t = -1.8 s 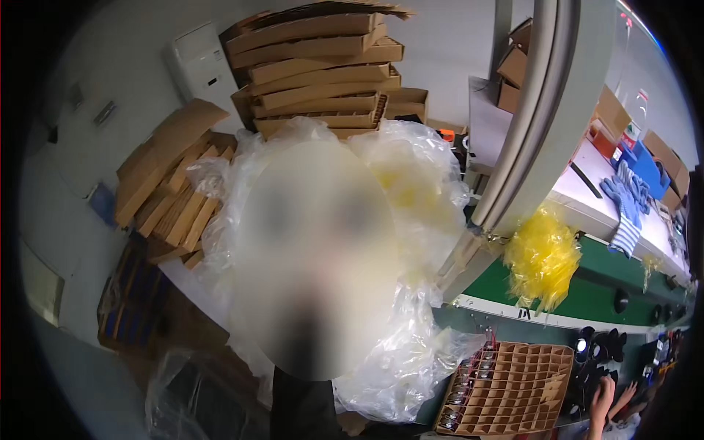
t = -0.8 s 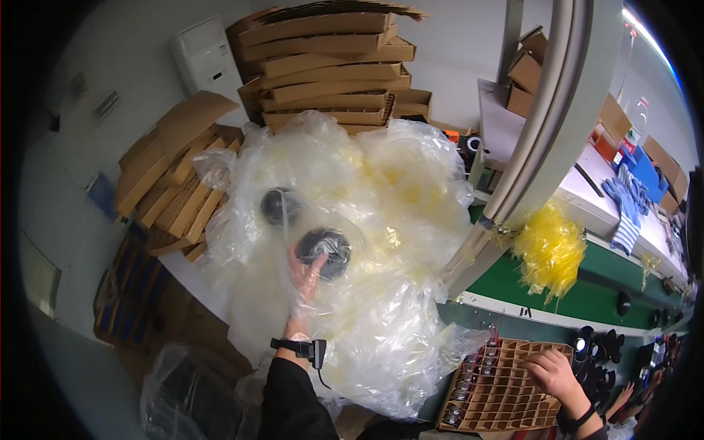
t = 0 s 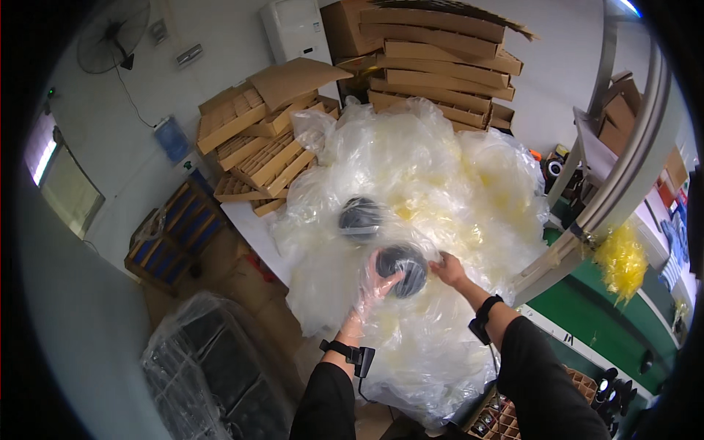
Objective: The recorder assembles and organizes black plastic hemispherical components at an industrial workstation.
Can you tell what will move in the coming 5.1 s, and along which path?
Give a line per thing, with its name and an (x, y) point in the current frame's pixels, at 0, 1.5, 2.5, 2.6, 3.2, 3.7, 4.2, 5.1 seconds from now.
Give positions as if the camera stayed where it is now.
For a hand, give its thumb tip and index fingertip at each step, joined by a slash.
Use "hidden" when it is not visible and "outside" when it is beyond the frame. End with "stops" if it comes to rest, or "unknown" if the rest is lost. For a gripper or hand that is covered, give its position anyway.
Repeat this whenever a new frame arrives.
black plastic half shell with grille: (396, 273) (519, 392) (527, 379) (505, 361) (511, 413) (557, 423) (576, 397) (548, 355)
black plastic dome cover: (407, 268) (544, 394) (548, 384) (529, 369) (543, 413) (591, 404) (597, 358) (596, 338)
large clear plastic bag: (407, 302) (437, 327) stops
left hand: (403, 274)/(380, 250) (497, 393)/(507, 378) (536, 370)/(532, 354) (514, 351)/(507, 337) (515, 401)/(520, 373) (563, 391)/(567, 386) (570, 372)/(569, 388) (575, 371)/(563, 360)
right hand: (430, 260)/(440, 251) (520, 423)/(560, 415) outside outside (565, 406)/(588, 370) (605, 401)/(600, 377) (609, 359)/(601, 347) (609, 331)/(596, 326)

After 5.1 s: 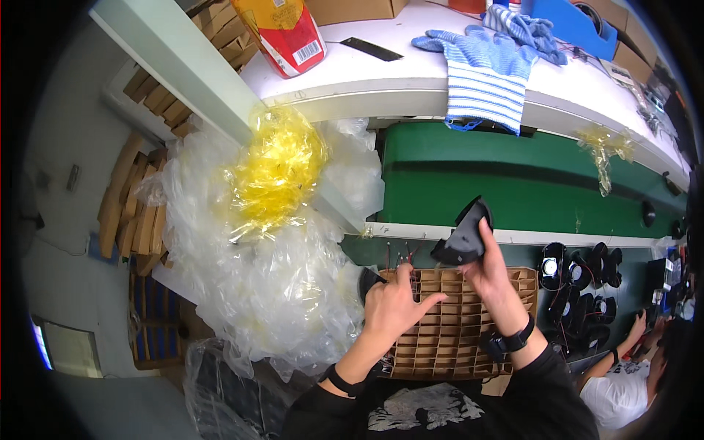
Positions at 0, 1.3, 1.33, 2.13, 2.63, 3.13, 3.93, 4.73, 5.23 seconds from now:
black plastic half shell with grille: (371, 286) (337, 302) (350, 313) (330, 360) (321, 364) (326, 364) (334, 364) (345, 360) (362, 352)
black plastic dome cover: (463, 234) (524, 221) stops
small round speaker with red wires: hidden hidden hidden hidden (415, 302) (416, 299) (423, 327) (429, 335) (342, 364)
left hand: (435, 291)/(408, 283) (289, 266)/(314, 258) (309, 282)/(333, 276) (301, 339)/(344, 341) (290, 348)/(321, 344) unknown
right hand: (481, 219)/(461, 217) (430, 323)/(435, 283) (418, 343)/(427, 293) (399, 345)/(405, 328) (423, 310)/(426, 309) (428, 306)/(430, 306) (441, 334)/(443, 332) (429, 343)/(436, 326) (356, 383)/(349, 366)

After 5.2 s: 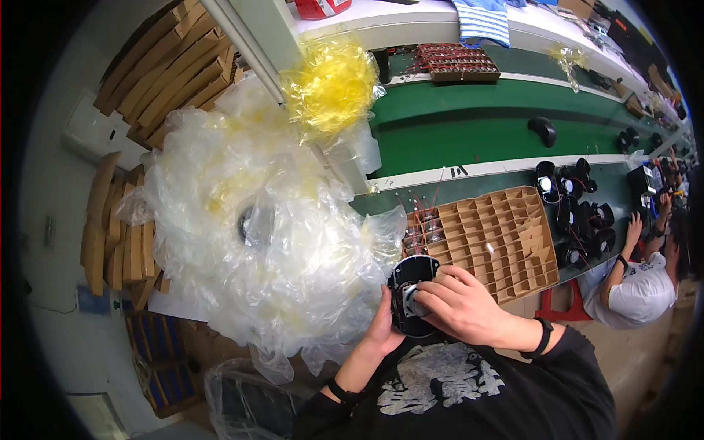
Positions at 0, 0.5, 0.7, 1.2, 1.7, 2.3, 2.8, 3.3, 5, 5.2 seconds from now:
black plastic half shell with grille: (414, 295) (414, 303) (414, 304) (420, 309) (461, 310) (591, 180) hidden hidden hidden hidden
small round speaker with red wires: (412, 297) (408, 303) (408, 303) (419, 304) (464, 302) (599, 178) hidden hidden hidden hidden
large clear plastic bag: (310, 273) (310, 273) (310, 273) (310, 273) (310, 273) (310, 273) (310, 273) (310, 273) (297, 274) (296, 265)
left hand: (381, 286)/(416, 282) (383, 289)/(417, 287) (383, 289)/(418, 287) (392, 287)/(424, 286) (443, 279)/(461, 286) (412, 263)/(424, 262) (276, 363)/(281, 363) (257, 314)/(253, 315) (288, 272)/(268, 256) (290, 268)/(264, 251)
right hand: (431, 315)/(422, 294) (423, 317)/(413, 294) (422, 316)/(413, 294) (436, 299)/(428, 275) (482, 285)/(483, 277) (605, 189)/(604, 195) (606, 202)/(608, 209) (581, 150)/(580, 139) (261, 267)/(253, 258) (268, 215)/(260, 204)

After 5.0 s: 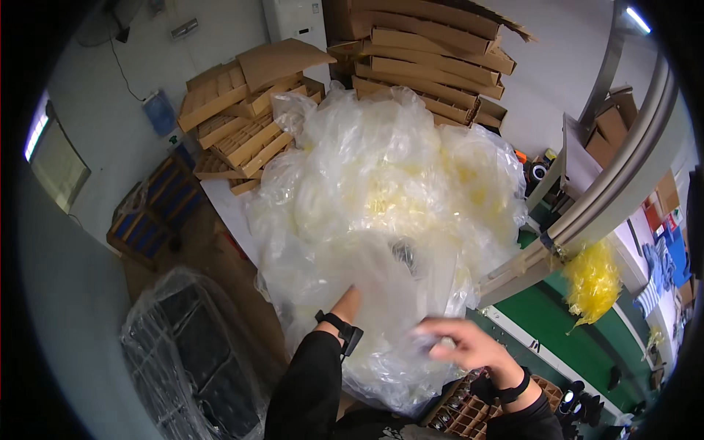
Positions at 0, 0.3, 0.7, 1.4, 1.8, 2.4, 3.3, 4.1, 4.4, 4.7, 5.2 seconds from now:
black plastic half shell with grille: (400, 256) (400, 256) (382, 273) (276, 356) (353, 389) (499, 390) (452, 365) outside (488, 439) (507, 421) (504, 422)
black plastic dome cover: (405, 253) (405, 253) (390, 269) (282, 350) (379, 385) (522, 395) (482, 378) outside (558, 405) (583, 367) (568, 336)
large clear plastic bag: (374, 313) (385, 309) (387, 318) (371, 319) (382, 308) stops
left hand: (375, 308)/(378, 285) (385, 311)/(384, 282) (382, 297)/(370, 250) (284, 385)/(253, 345) (343, 431)/(331, 352) (491, 389)/(497, 361) (458, 359)/(452, 337) (459, 424)/(468, 391) (481, 404)/(494, 409) (506, 384)/(502, 405) (508, 395)/(504, 403)
right hand: (445, 337)/(433, 317) (440, 277)/(439, 261) (405, 246)/(403, 248) (377, 305)/(371, 281) (399, 405)/(396, 335) (508, 421)/(522, 403) (532, 421)/(536, 423) outside/(482, 429) (569, 402)/(550, 380) (593, 370)/(588, 357) (576, 330)/(569, 329)

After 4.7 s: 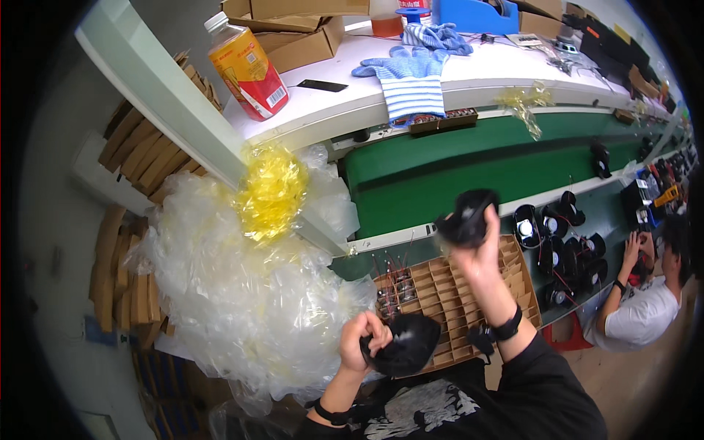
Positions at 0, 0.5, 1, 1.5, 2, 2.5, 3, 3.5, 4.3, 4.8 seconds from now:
black plastic half shell with grille: (403, 344) (414, 341) (380, 269) (265, 287) (324, 303) (379, 364) (348, 371) (353, 369) (365, 357) (372, 348)
black plastic dome cover: (468, 218) (468, 185) (453, 201) (485, 169) (475, 192) stops
small round speaker with red wires: hidden hidden hidden hidden (411, 293) (411, 293) (411, 293) (410, 291) (432, 318) (383, 346)
left hand: (357, 317)/(376, 336) (388, 317)/(398, 325) (432, 254)/(420, 266) (282, 249)/(287, 271) (323, 314)/(325, 318) (346, 367)/(361, 340) (323, 370)/(354, 352) (327, 368)/(358, 352) (340, 349)/(375, 337) (341, 340)/(374, 335)
right hand: (492, 205)/(474, 199) (473, 173)/(469, 179) (454, 197)/(449, 192) (469, 169)/(499, 168) (429, 287)/(411, 281) (388, 369)/(391, 342) (425, 293)/(426, 292) (426, 295)/(424, 290) (435, 334)/(433, 318) (409, 356)/(401, 332)

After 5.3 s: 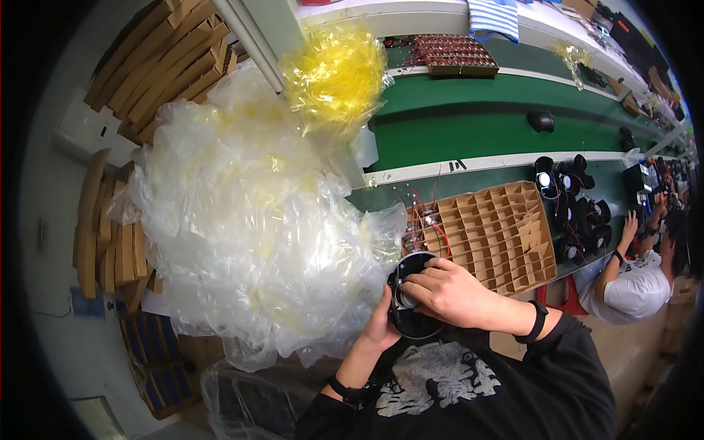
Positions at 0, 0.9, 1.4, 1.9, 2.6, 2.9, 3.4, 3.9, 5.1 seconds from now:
black plastic half shell with grille: (416, 296) (419, 298) (469, 313) (581, 181) hidden hidden hidden hidden hidden
small round speaker with red wires: (408, 295) (419, 293) (484, 303) (593, 182) hidden hidden hidden hidden hidden
large clear plastic bag: (308, 269) (308, 269) (308, 269) (308, 269) (308, 269) (308, 269) (325, 306) (312, 272) (274, 246)
left hand: (384, 285)/(414, 280) (391, 281)/(422, 277) (451, 280)/(471, 296) (496, 249)/(503, 261) (452, 282)/(460, 282) (439, 322)/(447, 314) (376, 434)/(378, 421) (337, 429)/(343, 418) (347, 439)/(352, 434)
right hand: (423, 310)/(409, 286) (440, 295)/(438, 273) (487, 288)/(485, 283) (597, 190)/(597, 193) (592, 180)/(594, 181) (546, 187)/(543, 171) (360, 283)/(327, 299) (311, 244)/(299, 245) (301, 238)/(296, 238)

